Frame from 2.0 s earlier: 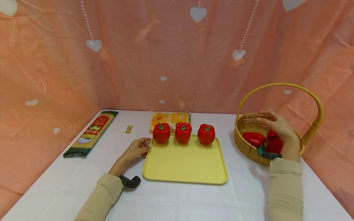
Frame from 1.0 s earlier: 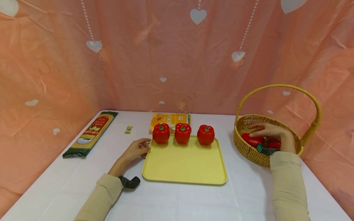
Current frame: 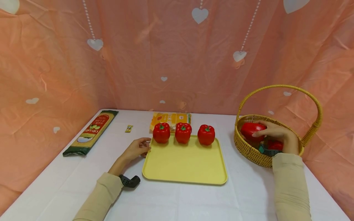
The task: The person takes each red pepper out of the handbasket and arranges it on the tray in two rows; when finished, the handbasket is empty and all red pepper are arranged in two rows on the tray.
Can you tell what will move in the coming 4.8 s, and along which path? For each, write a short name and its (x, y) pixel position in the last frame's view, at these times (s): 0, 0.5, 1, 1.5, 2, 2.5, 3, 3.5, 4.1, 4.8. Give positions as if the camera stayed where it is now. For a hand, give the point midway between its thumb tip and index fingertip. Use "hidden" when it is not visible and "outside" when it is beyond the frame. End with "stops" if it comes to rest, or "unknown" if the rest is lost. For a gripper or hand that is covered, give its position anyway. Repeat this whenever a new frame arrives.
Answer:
red bell pepper: (253, 131) (250, 125) (225, 121) (198, 121) (176, 126) (165, 139) (165, 145) (166, 147) (167, 148) (160, 148)
right hand: (252, 129) (251, 123) (226, 119) (195, 119) (170, 124) (160, 137) (160, 143) (161, 144) (166, 146) (162, 147)

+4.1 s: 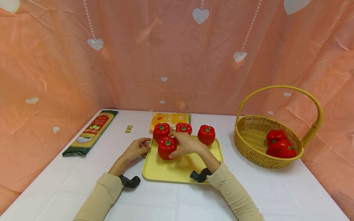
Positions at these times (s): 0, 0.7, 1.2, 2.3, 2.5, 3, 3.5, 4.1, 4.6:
red bell pepper: (167, 148) (160, 148) stops
right hand: (166, 146) (162, 147) (160, 146) (164, 141) (166, 139) (180, 127) (217, 116) (253, 112) (262, 112)

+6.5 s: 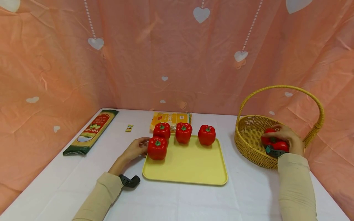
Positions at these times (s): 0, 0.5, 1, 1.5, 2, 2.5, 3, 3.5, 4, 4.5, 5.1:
red bell pepper: (272, 135) (274, 127) (276, 121) (270, 116) (251, 117) (215, 121) (196, 128) (189, 136) (186, 146) stops
right hand: (267, 130) (273, 123) (277, 117) (271, 113) (250, 113) (214, 118) (192, 126) (185, 134) (183, 144) stops

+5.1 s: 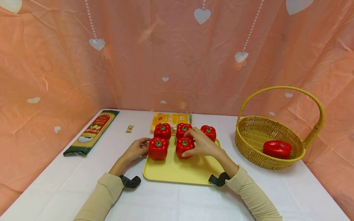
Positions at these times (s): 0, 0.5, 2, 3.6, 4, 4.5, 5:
red bell pepper: (277, 149) (277, 149) (277, 149) (277, 149) (277, 149) (277, 149) (273, 142)
right hand: (181, 146) (181, 146) (241, 116) (267, 131) (266, 141) (271, 144) (270, 136)

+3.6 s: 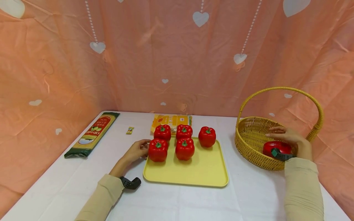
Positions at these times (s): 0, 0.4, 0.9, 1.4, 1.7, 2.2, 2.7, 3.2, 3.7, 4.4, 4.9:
red bell pepper: (277, 149) (277, 149) (275, 149) (272, 142) (268, 134) (255, 127) (234, 129) (222, 136) (216, 141) (210, 148) (209, 150)
right hand: (266, 132) (265, 142) (271, 144) (270, 137) (267, 129) (255, 123) (232, 127) (220, 135) (215, 141) (210, 148) (208, 149)

